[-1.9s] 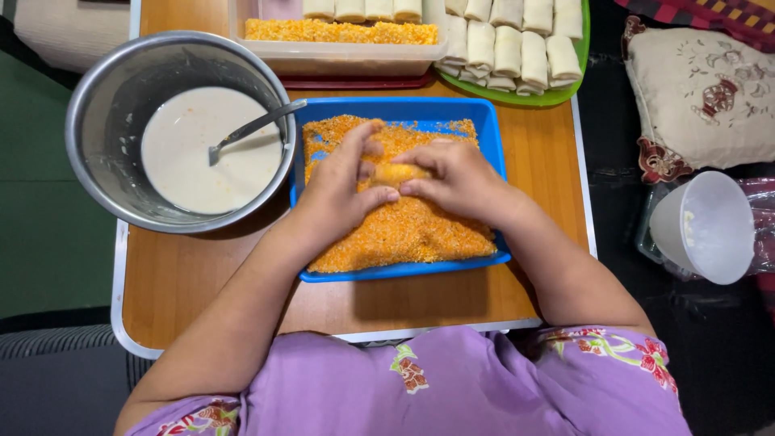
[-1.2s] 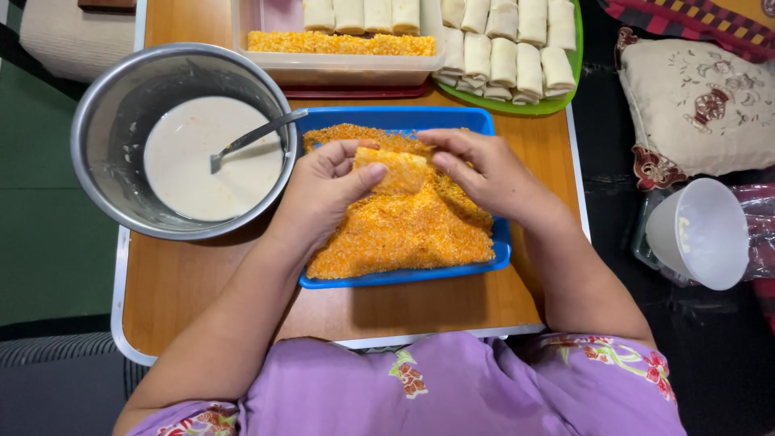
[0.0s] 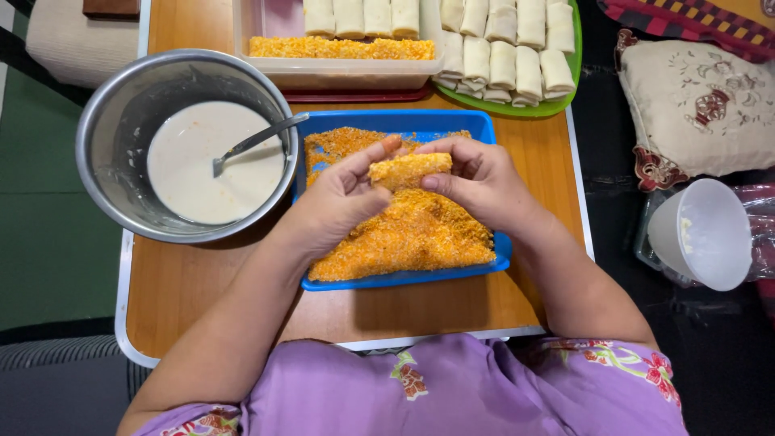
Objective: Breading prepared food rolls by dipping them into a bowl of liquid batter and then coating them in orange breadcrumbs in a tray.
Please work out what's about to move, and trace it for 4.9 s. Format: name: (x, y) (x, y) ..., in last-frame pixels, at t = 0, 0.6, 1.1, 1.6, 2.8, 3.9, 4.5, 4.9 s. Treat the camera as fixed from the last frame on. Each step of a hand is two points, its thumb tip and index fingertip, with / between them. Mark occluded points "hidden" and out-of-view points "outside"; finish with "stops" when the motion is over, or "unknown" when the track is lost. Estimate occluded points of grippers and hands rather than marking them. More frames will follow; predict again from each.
orange crumb-coated roll: (411, 168) (400, 184) (388, 192) (398, 192) (427, 108) outside outside outside
left hand: (390, 191)/(398, 144) (395, 195)/(405, 177) (405, 205)/(414, 193) (401, 205)/(404, 161) (426, 244)/(433, 187) (422, 224)/(426, 198) (416, 224)/(423, 194) (409, 217)/(418, 198)
right hand: (427, 181)/(418, 157) (419, 199)/(404, 152) (401, 222)/(382, 182) (412, 219)/(395, 160) (480, 87)/(471, 81) outside outside (305, 14)/outside

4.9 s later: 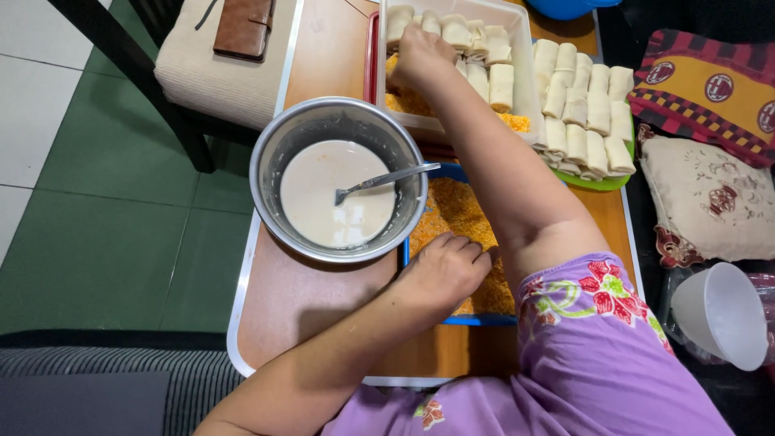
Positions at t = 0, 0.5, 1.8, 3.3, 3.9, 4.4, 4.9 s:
food roll with pale wrapper: hidden hidden (433, 78) (327, 171) (307, 176) (326, 175) (326, 175)
metal fork: (384, 179) (384, 179) (384, 179) (384, 179) (384, 179) (348, 175) (363, 144)
left hand: (474, 275)/(484, 259) (471, 275)/(486, 254) (480, 277)/(491, 251) (471, 268)/(490, 235) (463, 264)/(471, 244) (462, 267)/(482, 235) (456, 265)/(483, 233)
right hand: (389, 81)/(414, 41) (396, 63)/(409, 64) (432, 78)/(449, 61) (337, 159)/(328, 153) (331, 200)/(316, 193) (370, 164)/(358, 164) (386, 135)/(384, 136)

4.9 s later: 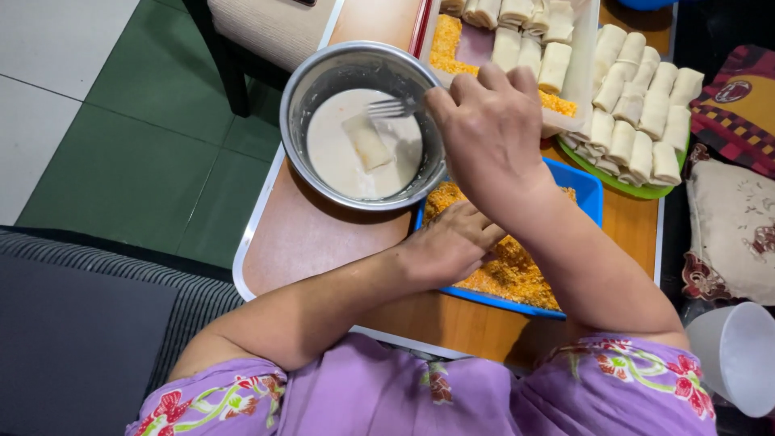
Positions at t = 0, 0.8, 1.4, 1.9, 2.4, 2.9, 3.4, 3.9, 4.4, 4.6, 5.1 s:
food roll with pale wrapper: (367, 142) (367, 142) (352, 156) (355, 151) (332, 157) (328, 157) (374, 91) (390, 85) (390, 85) (388, 87) (509, 92)
metal fork: (414, 107) (421, 125) (385, 139) (417, 130) (386, 142) (401, 141) hidden hidden hidden hidden (538, 123)
left hand: (479, 254)/(513, 226) (491, 255)/(513, 222) (486, 258)/(513, 222) (489, 256)/(513, 221) (493, 266)/(499, 245) (486, 257)/(500, 237) (493, 264)/(513, 228) (492, 261)/(515, 225) (493, 260)/(514, 226) (493, 259)/(515, 225) (476, 236)/(513, 216)
right hand: (436, 106)/(434, 106) (445, 120)/(433, 116) (412, 136)/(402, 130) (436, 120)/(431, 118) (396, 143)/(381, 137) (374, 148)/(328, 151) (422, 112)/(379, 93) (430, 110)/(397, 85) (430, 108)/(398, 85) (430, 110)/(395, 85) (539, 129)/(535, 92)

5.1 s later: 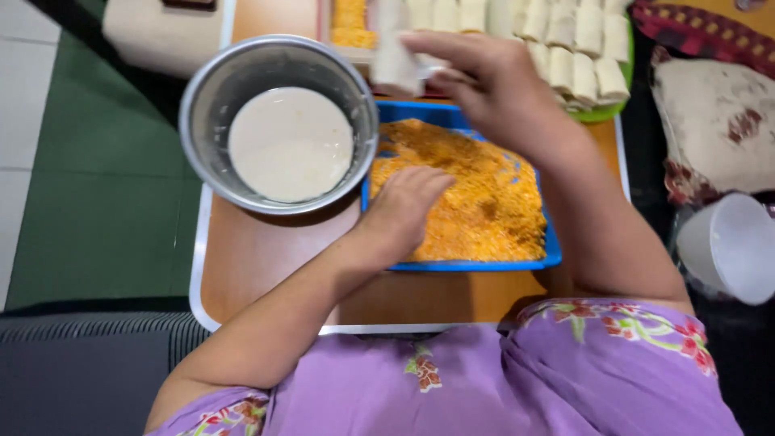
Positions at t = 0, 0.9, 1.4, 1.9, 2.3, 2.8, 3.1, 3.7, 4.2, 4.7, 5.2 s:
food roll with pale wrapper: (396, 51) (448, 208) (448, 208) (448, 208) (448, 208) (448, 208) (448, 208) (435, 208) (438, 179) stops
metal fork: (438, 75) (540, 148) (302, 124) (332, 108) stops
left hand: (420, 207)/(449, 177) (417, 189)/(440, 165) (416, 203)/(440, 185) (399, 186)/(421, 157) (415, 236)/(407, 196) (395, 210)/(395, 200) (403, 196)/(415, 184) (432, 204)/(441, 171) (421, 213)/(414, 174) (419, 253)/(419, 236) (421, 202)/(445, 175)
right hand: (438, 81)/(417, 44) (532, 153)/(518, 118) (314, 127)/(291, 129) (442, 117)/(433, 105) (495, 246)/(497, 173) (478, 197)/(478, 182) (442, 183)/(447, 170) (437, 238)/(447, 183) (472, 202)/(472, 144) (470, 186)/(472, 162) (464, 159)/(459, 150)

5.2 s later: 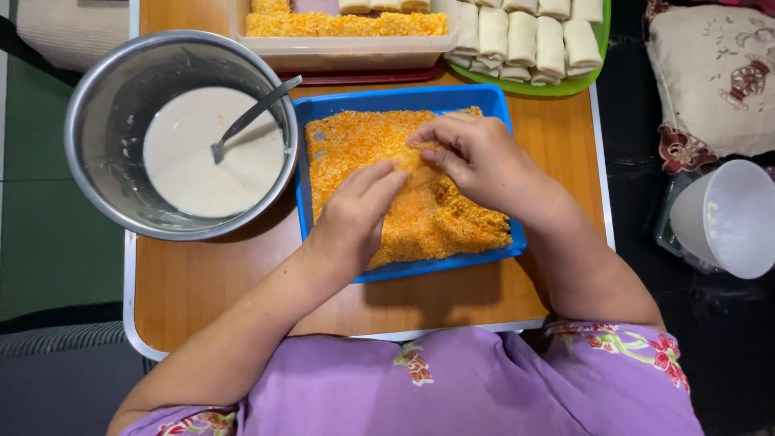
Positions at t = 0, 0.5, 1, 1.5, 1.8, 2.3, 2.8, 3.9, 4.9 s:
food roll with pale wrapper: (409, 170) (409, 170) (409, 170) (409, 170) (402, 178) (402, 186) stops
left hand: (381, 201)/(402, 171) (391, 235)/(371, 149) (365, 197)/(371, 181) (403, 217)/(379, 149) (387, 201)/(386, 152) (377, 211)/(389, 180) (364, 189)/(378, 156) (378, 187)/(386, 150) (359, 177)/(367, 124)
right hand: (424, 150)/(419, 140) (443, 209)/(432, 129) (435, 160)/(442, 150) (419, 203)/(404, 140) (420, 177)/(411, 150) (428, 196)/(408, 177) (461, 146)/(436, 131) (444, 182)/(414, 168) (387, 239)/(385, 169)

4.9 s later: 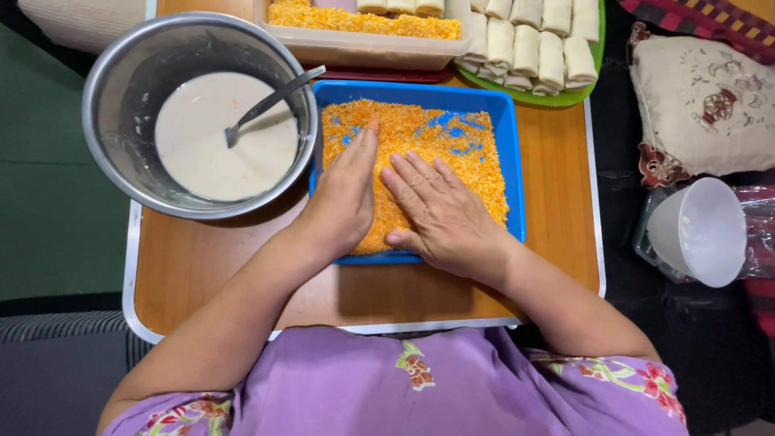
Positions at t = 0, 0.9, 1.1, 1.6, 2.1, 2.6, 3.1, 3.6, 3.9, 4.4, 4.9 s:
left hand: (360, 176)/(372, 123) (402, 221)/(400, 167) (402, 221)/(400, 169) (390, 220)/(375, 133) (386, 220)/(374, 138) (397, 210)/(380, 146) (400, 230)/(391, 149) (401, 227)/(396, 162) (402, 227)/(386, 157) (374, 198)/(384, 164) (354, 193)/(381, 151)
right hand: (386, 240)/(388, 169) (448, 206)/(451, 170) (457, 185)/(457, 167) (422, 195)/(410, 158) (391, 225)/(389, 165) (415, 206)/(414, 156) (416, 223)/(413, 157) (448, 216)/(455, 147) (445, 216)/(445, 171) (442, 185)/(431, 159) (404, 228)/(394, 172)

